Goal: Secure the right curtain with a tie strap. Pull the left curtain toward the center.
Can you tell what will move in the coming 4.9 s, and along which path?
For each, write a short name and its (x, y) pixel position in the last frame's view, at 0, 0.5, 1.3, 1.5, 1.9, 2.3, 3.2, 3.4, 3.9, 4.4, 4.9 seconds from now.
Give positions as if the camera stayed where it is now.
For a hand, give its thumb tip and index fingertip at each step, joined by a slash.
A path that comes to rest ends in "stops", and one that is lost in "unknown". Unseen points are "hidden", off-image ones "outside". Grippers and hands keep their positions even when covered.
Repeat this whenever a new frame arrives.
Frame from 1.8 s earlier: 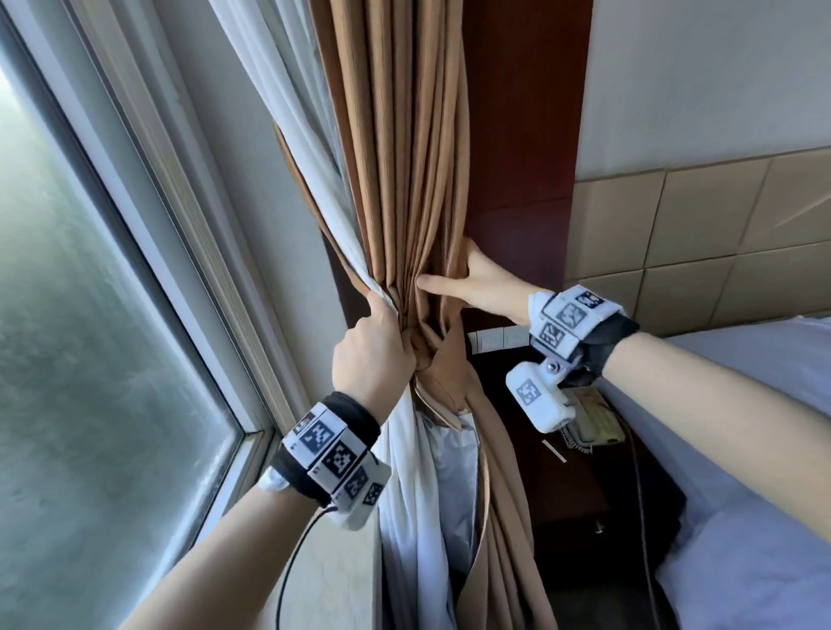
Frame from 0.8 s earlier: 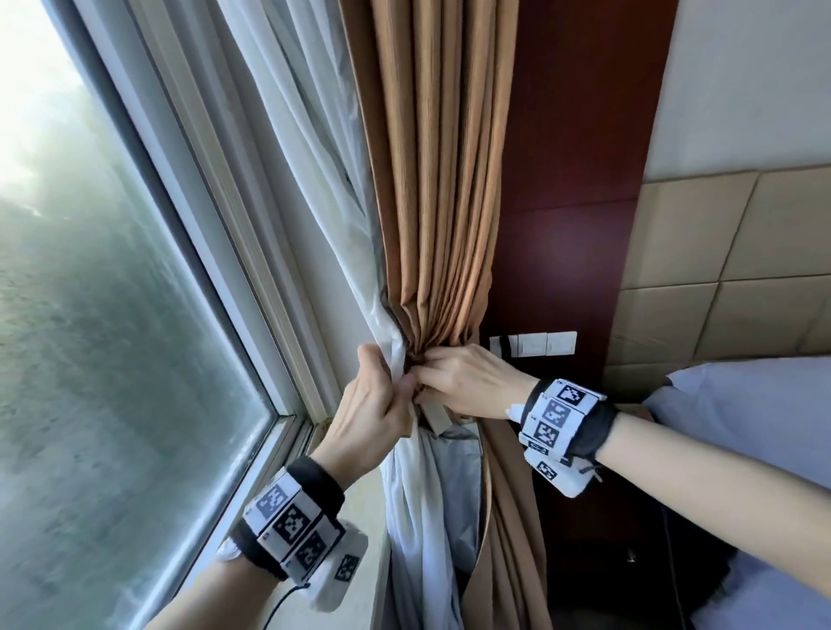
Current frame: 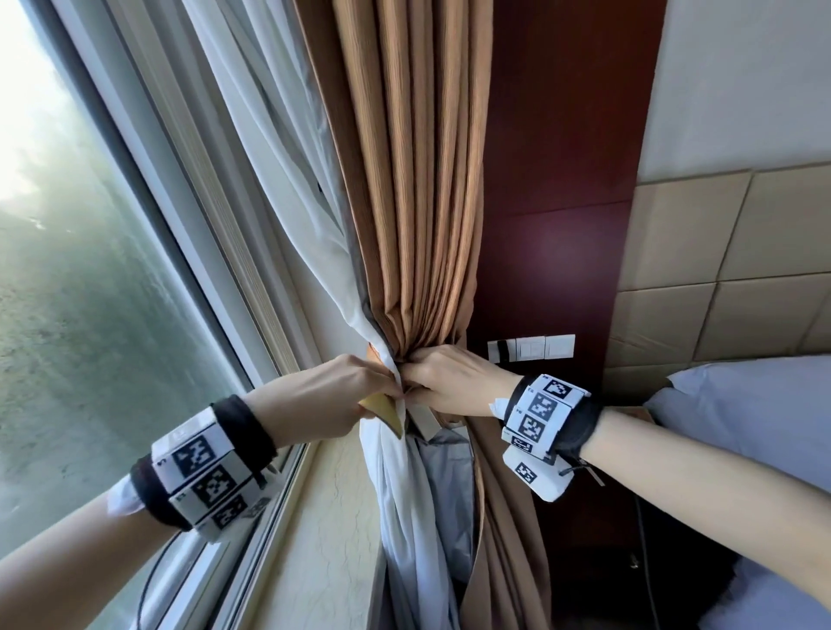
brown curtain bunched with white sheer: (415, 299) (414, 296) (428, 284) (432, 281) (431, 278) (431, 279) (433, 282) stops
tan fabric tie strap: (387, 405) (396, 412) (422, 385) (430, 380) (434, 379) (433, 380) (443, 360) (447, 355) (427, 371) (434, 371) (434, 371)
left hand: (365, 405)/(408, 396) (382, 412)/(378, 419) (429, 384)/(415, 383) (421, 384)/(413, 382) (410, 389)/(414, 356) (429, 378)/(409, 371) (448, 357)/(425, 363) (445, 364)/(414, 371) (402, 358)/(410, 360) (411, 457)/(419, 413) outside
right hand: (408, 395)/(401, 386) (405, 386)/(405, 391) (403, 356)/(399, 354) (413, 350)/(408, 347) (414, 356)/(412, 350) (429, 355)/(403, 341) (425, 403)/(452, 417) (420, 397)/(443, 411) (443, 385)/(458, 403) (467, 436)/(471, 426) (429, 614)/(397, 571)

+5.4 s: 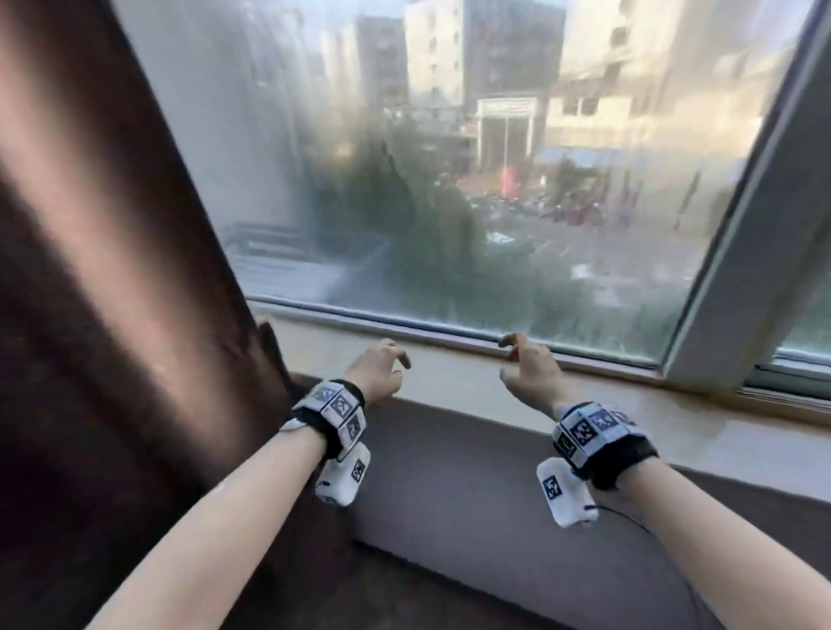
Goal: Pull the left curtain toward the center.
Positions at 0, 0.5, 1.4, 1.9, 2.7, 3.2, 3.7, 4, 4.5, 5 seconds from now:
brown curtain with grey lining: (110, 299) outside outside outside outside outside outside outside outside outside
left hand: (395, 373)/(407, 368) (52, 395)/(40, 373) outside outside outside outside outside outside outside outside
right hand: (504, 376)/(497, 350) (167, 312)/(198, 249) (9, 210)/(42, 190) outside outside outside outside outside outside outside

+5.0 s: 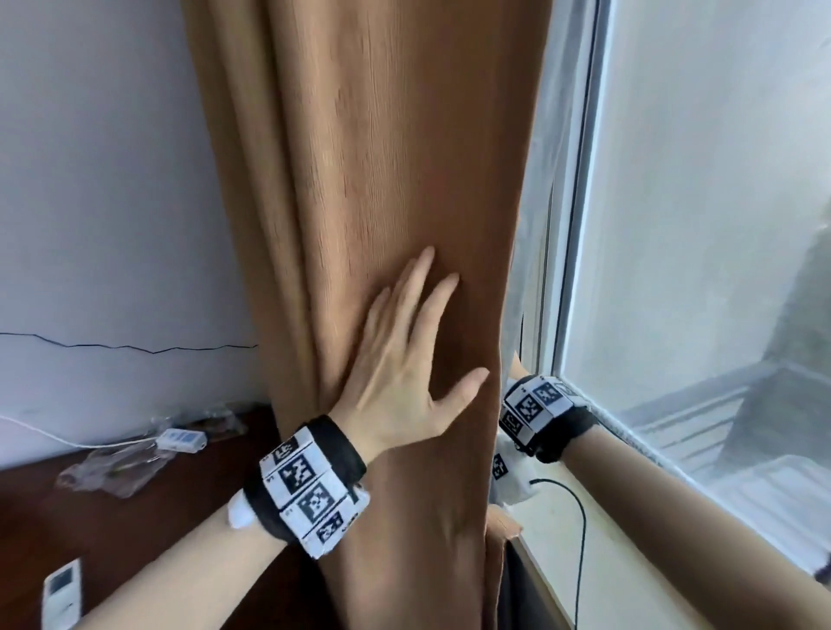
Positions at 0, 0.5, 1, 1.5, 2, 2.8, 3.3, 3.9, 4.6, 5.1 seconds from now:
brown curtain with grey lining: (383, 305) (373, 313) (378, 327) (365, 320) (368, 325) (374, 316) (374, 317) (337, 302) (318, 304) (314, 302)
white sheer curtain: (519, 299) (525, 303) (536, 308) (536, 308) (536, 308) (536, 308) (536, 308) (478, 307) (443, 302) (440, 299)
left hand: (478, 360)/(446, 277) (428, 315)/(396, 242) (460, 350)/(451, 320) (427, 347)/(433, 335) (452, 331)/(437, 351) (454, 340)/(441, 355) (463, 337)/(454, 368) (414, 343)/(396, 360) (406, 340)/(384, 359) (398, 335)/(383, 354)
right hand: (467, 345)/(473, 328) (494, 327)/(520, 288) (479, 334)/(510, 290) (473, 366)/(483, 360) (460, 385)/(456, 376) (487, 349)/(494, 344) (462, 383)/(469, 360) (485, 341)/(483, 336) (402, 349)/(415, 304) (410, 334)/(405, 324)

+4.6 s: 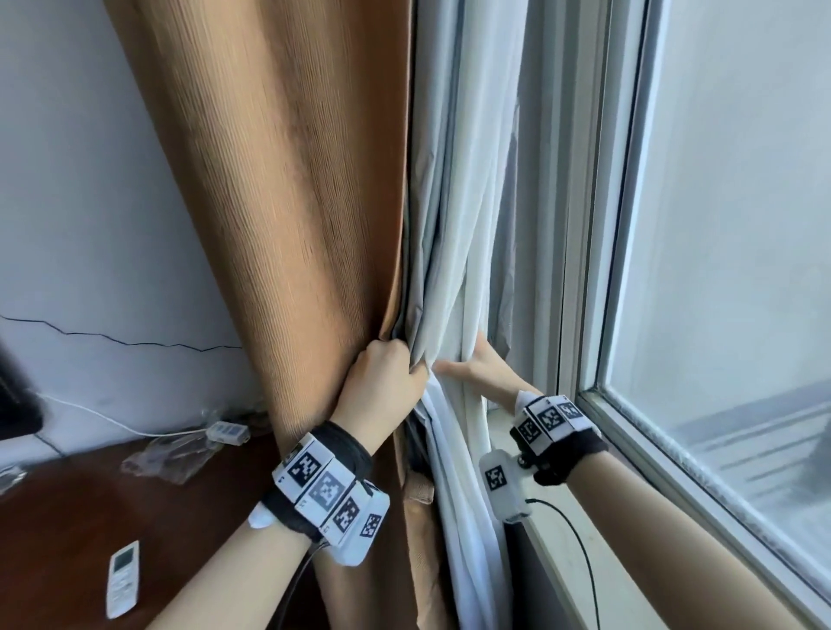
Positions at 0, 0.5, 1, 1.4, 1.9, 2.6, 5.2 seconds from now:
brown curtain with grey lining: (331, 318) (327, 317) (338, 312) (349, 317) (313, 304) (291, 309) (305, 315)
white sheer curtain: (454, 325) (456, 317) (480, 326) (494, 336) (465, 329) (412, 308) (414, 322)
left hand: (424, 357)/(400, 376) (416, 350)/(397, 373) (431, 341)/(416, 352) (458, 355)/(439, 388) (422, 340)/(411, 353) (384, 350)/(398, 371) (398, 329)/(388, 343)
right hand: (423, 363)/(438, 313) (433, 345)/(430, 333) (495, 378)/(504, 387) (473, 415)/(465, 378) (439, 396)/(421, 368) (422, 333)/(428, 335) (463, 318)/(458, 321)

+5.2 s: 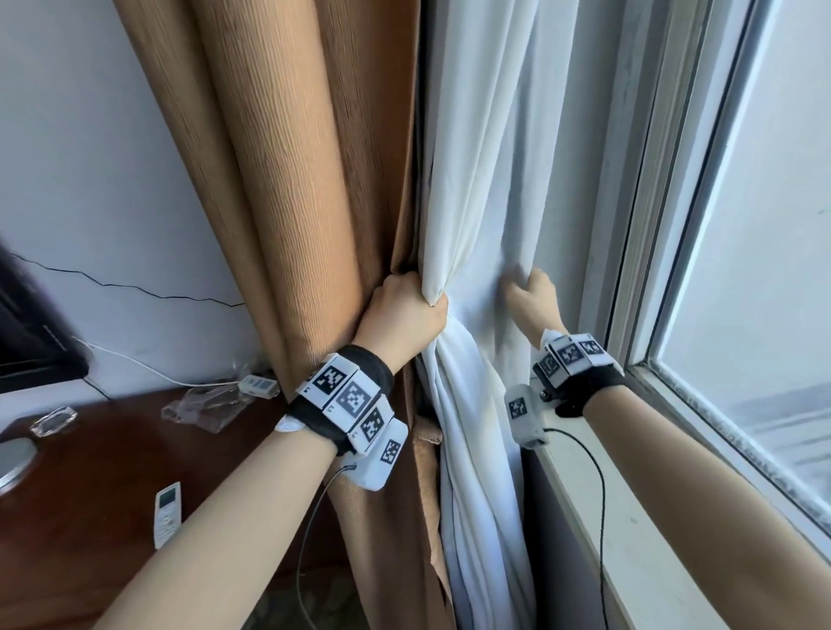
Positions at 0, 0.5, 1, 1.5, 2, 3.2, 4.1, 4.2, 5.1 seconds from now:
brown curtain with grey lining: (338, 273) (347, 256) (316, 255) (269, 258) (293, 264) (295, 252) (306, 250) (293, 253) (270, 247)
white sheer curtain: (467, 286) (473, 267) (441, 268) (413, 276) (424, 274) (412, 260) (424, 262) (418, 264) (402, 262)
left hand: (439, 292)/(427, 307) (461, 291)/(449, 309) (437, 290)/(423, 304) (406, 304)/(379, 319) (428, 299)/(401, 316) (403, 284)/(393, 288) (454, 293)/(418, 288) (434, 293)/(407, 288) (409, 294)/(384, 298)
right hand: (508, 282)/(502, 284) (508, 369)/(498, 335) (466, 373)/(435, 322) (473, 238)/(503, 242) (437, 228)/(407, 248) (524, 254)/(542, 272) (438, 274)/(446, 306) (444, 263)/(461, 296) (478, 274)/(477, 265)

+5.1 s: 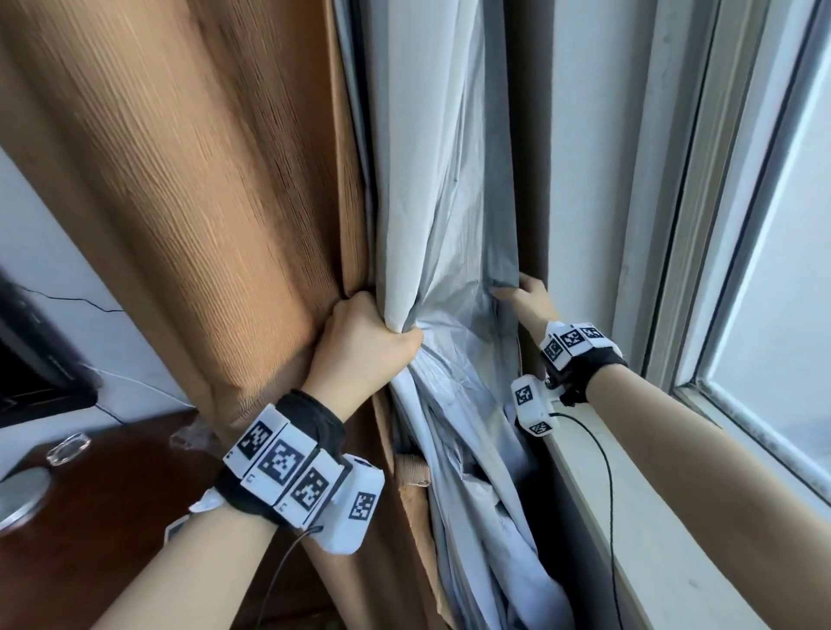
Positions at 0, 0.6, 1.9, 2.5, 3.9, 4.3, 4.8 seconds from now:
brown curtain with grey lining: (253, 279) (303, 282) (325, 279) (325, 284) (338, 287) (345, 287) (356, 308)
white sheer curtain: (403, 292) (438, 287) (456, 275) (450, 283) (454, 278) (467, 271) (495, 286)
left hand: (412, 329)/(382, 337) (453, 322)/(421, 317) (464, 317)/(456, 323) (464, 318)/(453, 318) (457, 306)/(440, 300) (484, 301)/(464, 299) (488, 366)/(480, 364)
right hand: (493, 291)/(491, 280) (508, 339)/(529, 357) (431, 412)/(454, 316) (507, 461)/(500, 413) (517, 526)/(537, 474) (441, 380)/(502, 257) (467, 347)/(483, 281)

